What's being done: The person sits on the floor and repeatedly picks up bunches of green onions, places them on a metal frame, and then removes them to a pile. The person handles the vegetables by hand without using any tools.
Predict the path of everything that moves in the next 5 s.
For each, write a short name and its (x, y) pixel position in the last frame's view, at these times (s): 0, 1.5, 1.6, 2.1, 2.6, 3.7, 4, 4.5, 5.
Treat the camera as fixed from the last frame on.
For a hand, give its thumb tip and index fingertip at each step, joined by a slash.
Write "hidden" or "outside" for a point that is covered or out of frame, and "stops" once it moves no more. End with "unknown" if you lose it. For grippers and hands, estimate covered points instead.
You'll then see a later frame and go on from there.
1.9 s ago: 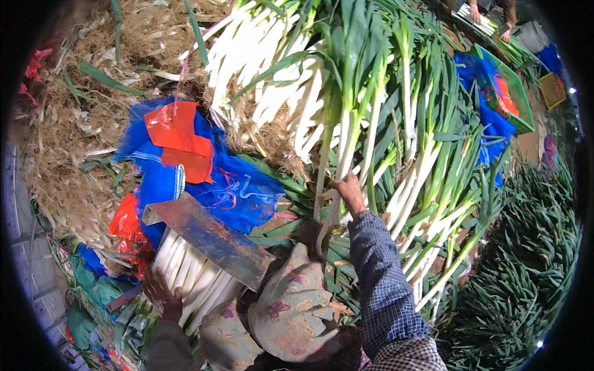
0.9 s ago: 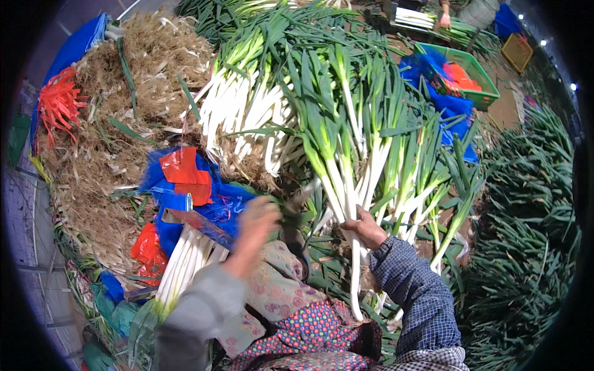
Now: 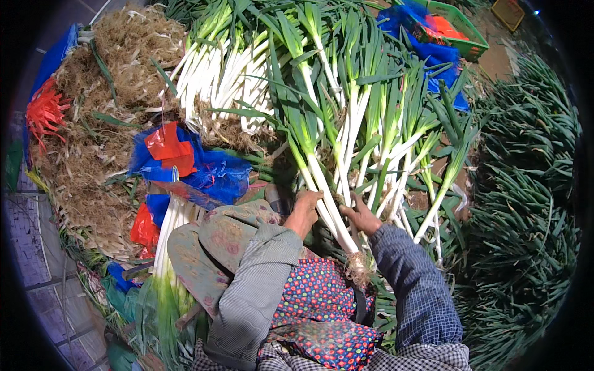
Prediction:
bunch of green onions: (314, 167) (322, 188) (283, 173) (140, 303) (190, 294) (188, 288) (190, 282) (197, 291) (198, 299)
left hand: (322, 191)/(322, 188) (281, 144)/(314, 135) (220, 141)/(263, 119) (129, 337)/(127, 322) (202, 311)/(193, 305) (181, 300)/(178, 297) (198, 277)/(191, 268) (200, 286)/(195, 274) (182, 308)/(173, 302)
right hand: (341, 206)/(354, 189) (369, 307)/(370, 259) (375, 284)/(363, 244) (164, 233)/(151, 234) (213, 226)/(208, 226) (226, 230)/(220, 225) (226, 232)/(218, 226) (223, 226)/(216, 221) (232, 220)/(216, 215)

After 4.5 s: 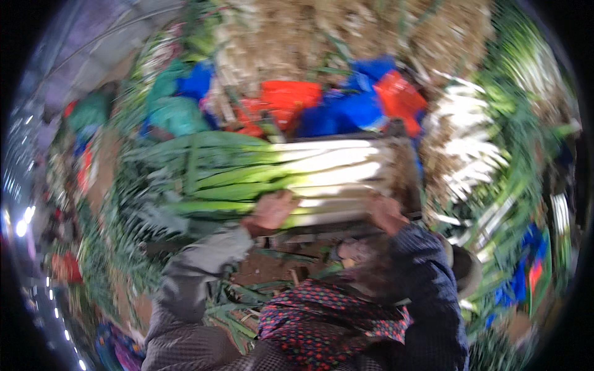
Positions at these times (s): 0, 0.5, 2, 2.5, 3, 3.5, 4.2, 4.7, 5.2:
bunch of green onions: (274, 204) (266, 210) (304, 188) hidden hidden hidden hidden hidden hidden
bunch of green onions: hidden hidden (454, 309) (454, 309) (454, 309) (454, 309) (452, 311) (460, 320) (447, 313)
left hand: (287, 208)/(299, 196) (253, 204)/(255, 190) (294, 213)/(310, 189) (290, 199)/(304, 182) (296, 196)/(300, 184) (303, 199)/(303, 188) (312, 198)/(316, 188) (321, 196)/(323, 187) (334, 196)/(337, 186)
right hand: (373, 208)/(370, 196) (382, 214)/(374, 191) (442, 255)/(461, 241) (380, 353)/(374, 353) (389, 349)/(389, 352) (418, 307)/(417, 314) (417, 308)/(418, 306) (431, 318)/(429, 315) (406, 295)/(405, 288)

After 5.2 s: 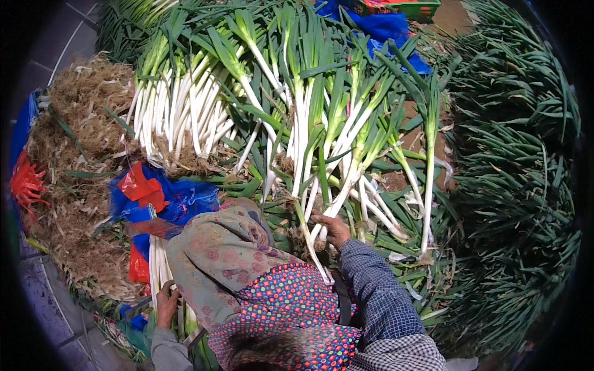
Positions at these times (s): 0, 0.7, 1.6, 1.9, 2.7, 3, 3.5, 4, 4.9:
bunch of green onions: (353, 172) (358, 166) (402, 246) (426, 292) (383, 275) (361, 298) (108, 335) (173, 316) (184, 308)
left hand: (177, 290)/(175, 282) (170, 292)/(166, 283) (375, 278)/(378, 282) (440, 311)/(440, 312) (391, 262)/(403, 262) (359, 253)/(380, 229) (111, 361)/(99, 342) (168, 331)/(161, 326) (189, 297)/(173, 286)
right hand: (316, 218)/(314, 213) (324, 215)/(324, 215) (410, 331)/(405, 300) outside/(425, 338) (387, 365)/(403, 334) (404, 360)/(414, 354) (144, 282)/(118, 273) (184, 266)/(182, 248) (193, 246)/(187, 240)

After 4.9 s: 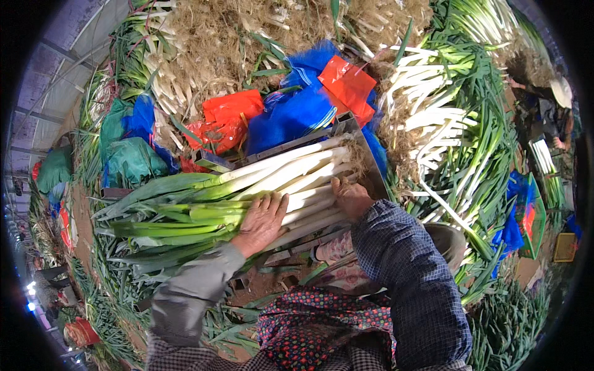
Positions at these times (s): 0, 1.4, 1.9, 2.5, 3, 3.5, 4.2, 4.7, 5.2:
bunch of green onions: (237, 206) (240, 201) (247, 196) (247, 196) hidden hidden hidden hidden hidden
bunch of green onions: hidden hidden (480, 185) (480, 185) (469, 235) (459, 240) (477, 249) (462, 284) (457, 293)
left hand: (282, 222)/(282, 195) (296, 187)/(298, 180) (290, 186)/(289, 179) (283, 179)/(282, 170) (274, 175)/(275, 164) (268, 170)/(265, 162) (320, 157)/(319, 145) (432, 289)/(422, 288) (428, 289)/(425, 292)
right hand: (340, 196)/(336, 181) (335, 181)/(335, 172) (317, 167)/(316, 171) (433, 176)/(439, 170) (431, 232)/(431, 229) (421, 247)/(430, 251) (437, 256)/(442, 250) (399, 328)/(415, 310) (412, 326)/(431, 315)

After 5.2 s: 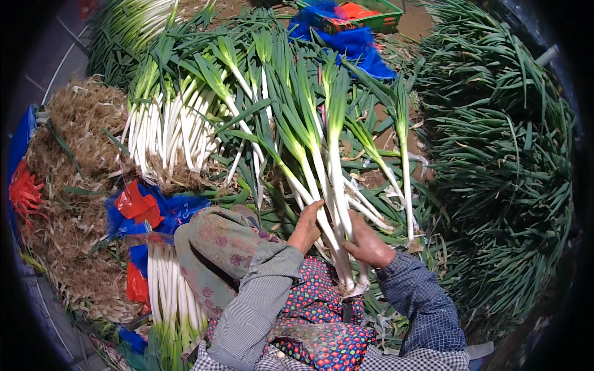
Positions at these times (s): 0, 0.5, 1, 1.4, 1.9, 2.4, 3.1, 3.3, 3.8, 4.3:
bunch of green onions: (320, 176) (315, 171) (319, 176) (301, 170) (93, 284) (148, 345) (147, 342) (146, 343) (158, 335) (146, 331)
left hand: (321, 198)/(329, 199) (332, 205)/(334, 205) (332, 186)/(341, 189) (316, 187)/(338, 177) (90, 308)/(86, 274) (178, 361)/(181, 352) (189, 342)/(178, 350) (184, 345)/(178, 348) outside (177, 330)/(161, 322)
right hand: (343, 243)/(346, 211) (328, 255)/(348, 217) (358, 290)/(357, 248) (362, 297)/(385, 257) (214, 230)/(171, 217) (171, 261)/(161, 265) (176, 264)/(155, 264) (172, 270)/(160, 271) (176, 262)/(163, 261) (171, 258)/(160, 250)

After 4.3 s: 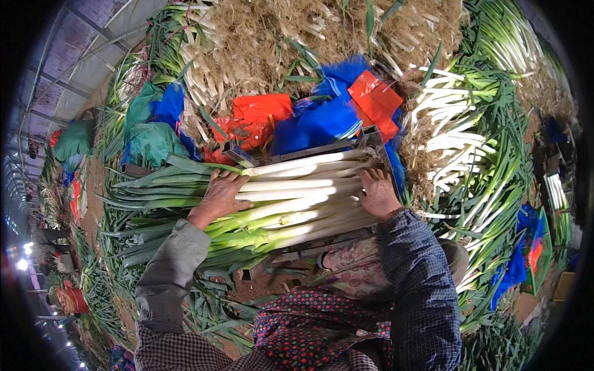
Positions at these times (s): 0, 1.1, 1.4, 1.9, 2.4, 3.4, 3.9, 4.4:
bunch of green onions: (246, 190) (245, 181) (245, 181) (250, 178) (243, 178) (261, 178) (272, 173) (314, 193)
left hand: (247, 207)/(245, 178) (242, 183)/(227, 169) (248, 182)/(232, 172) (244, 182)/(231, 170) (243, 180)/(229, 172) (256, 188)/(254, 168) (284, 156)/(274, 159) (273, 143)/(264, 142)
right hand: (357, 192)/(359, 172) (344, 163)/(336, 153) (338, 161)/(335, 152) (300, 193)/(297, 179) (303, 175)/(304, 159) (317, 163)/(314, 149) (310, 160)/(311, 153) (475, 227)/(470, 219)

